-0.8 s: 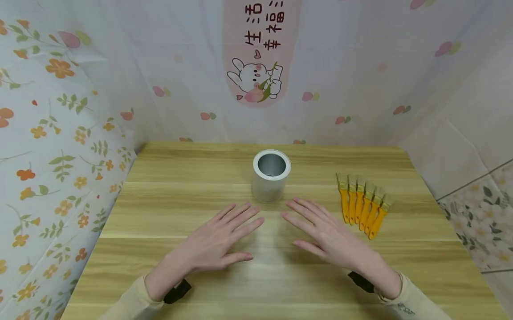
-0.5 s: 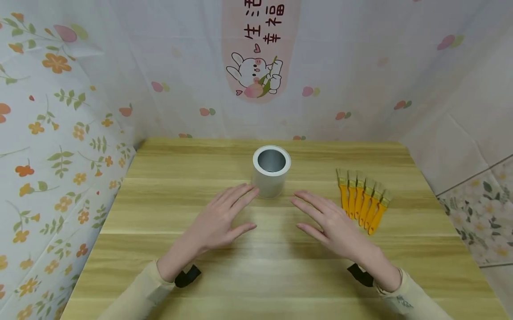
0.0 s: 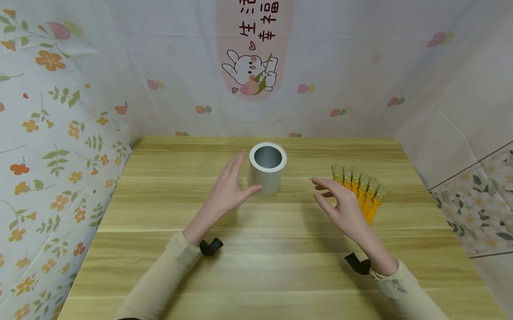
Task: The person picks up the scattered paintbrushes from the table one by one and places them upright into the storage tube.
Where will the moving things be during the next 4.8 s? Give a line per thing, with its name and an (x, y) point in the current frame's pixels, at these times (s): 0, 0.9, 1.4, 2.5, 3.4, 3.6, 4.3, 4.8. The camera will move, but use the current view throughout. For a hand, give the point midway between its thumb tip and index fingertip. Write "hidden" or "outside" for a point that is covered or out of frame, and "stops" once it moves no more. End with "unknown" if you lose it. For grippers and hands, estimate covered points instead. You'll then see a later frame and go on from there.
white cylindrical storage tube: (267, 169) (268, 169) (267, 176) (270, 189) stops
orange-handled paintbrush: (336, 176) (337, 185) (338, 186) (334, 152) (288, 166) (283, 172) (270, 176) (270, 176)
left hand: (255, 168) (268, 164) (268, 172) (271, 186) stops
right hand: (317, 188) (339, 180) (342, 182) (339, 150) (299, 166) (294, 170) (308, 165) (351, 163)

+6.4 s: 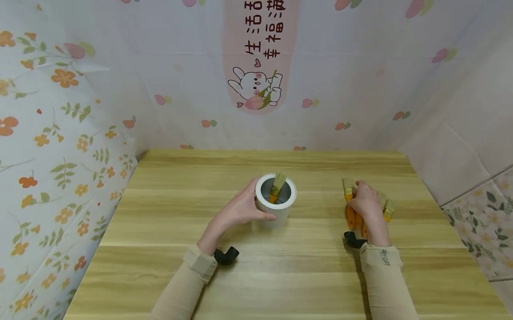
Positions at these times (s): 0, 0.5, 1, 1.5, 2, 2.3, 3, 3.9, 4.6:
orange-handled paintbrush: (350, 202) (344, 187) (353, 163) (316, 171) (293, 184) (282, 189) stops
orange-handled paintbrush: (358, 217) (358, 217) (358, 217) (358, 217) (358, 217) (358, 217) (358, 217) (359, 203) (349, 200)
right hand: (357, 193) (350, 179) (359, 160) (326, 172) (303, 182) (300, 183) (353, 171) (366, 198) (357, 196)

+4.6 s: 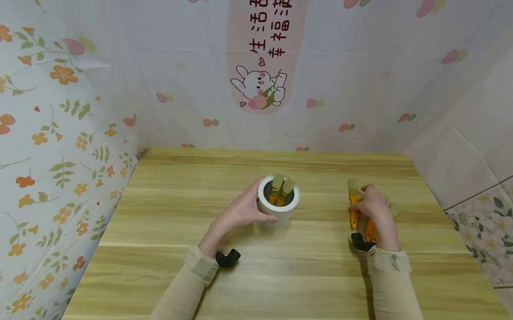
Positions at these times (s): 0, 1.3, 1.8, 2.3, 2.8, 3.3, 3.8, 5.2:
orange-handled paintbrush: (354, 204) (333, 170) (297, 188) (287, 194) stops
orange-handled paintbrush: (370, 228) (370, 228) (370, 228) (370, 228) (370, 228) (370, 228) (375, 214) (358, 188)
right hand: (361, 198) (338, 172) (303, 190) (312, 188) (350, 177) (376, 180) (386, 192) (365, 178)

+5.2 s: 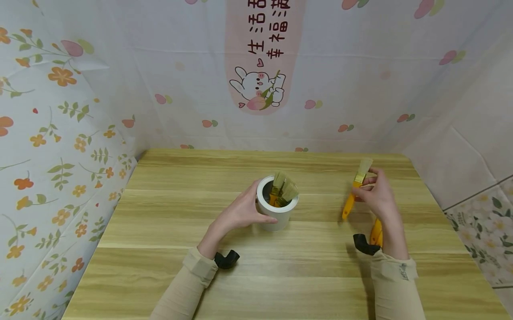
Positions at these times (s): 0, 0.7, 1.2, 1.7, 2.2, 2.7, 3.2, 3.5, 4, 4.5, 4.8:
orange-handled paintbrush: (357, 188) (332, 175) (300, 188) (269, 189) stops
orange-handled paintbrush: (375, 231) (375, 231) (375, 231) (375, 231) (375, 231) (375, 231) (375, 231) (382, 216) (377, 216) (368, 214) (365, 203)
right hand: (364, 179) (342, 171) (312, 185) (313, 186) (354, 170) (378, 173) (392, 186) (398, 196) (386, 206) (376, 202) (372, 192)

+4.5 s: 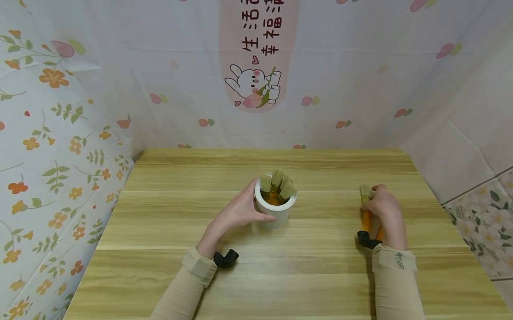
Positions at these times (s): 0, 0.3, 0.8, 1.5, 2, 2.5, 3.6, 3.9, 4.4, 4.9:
orange-handled paintbrush: (366, 211) (363, 200) (359, 171) (316, 178) (290, 191) (286, 191) hidden hidden hidden hidden
orange-handled paintbrush: (381, 233) (381, 233) (381, 233) (381, 233) (381, 233) (381, 233) (381, 233) (381, 233) (385, 223) (377, 221)
right hand: (375, 199) (370, 188) (367, 162) (326, 176) (301, 191) (329, 174) (399, 185) (408, 198) (399, 208) (391, 203)

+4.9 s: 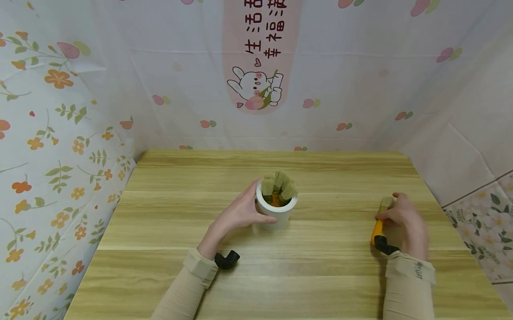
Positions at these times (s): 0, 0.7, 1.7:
orange-handled paintbrush: (380, 220) (359, 182) (290, 190)
right hand: (391, 205) (373, 166) (308, 183)

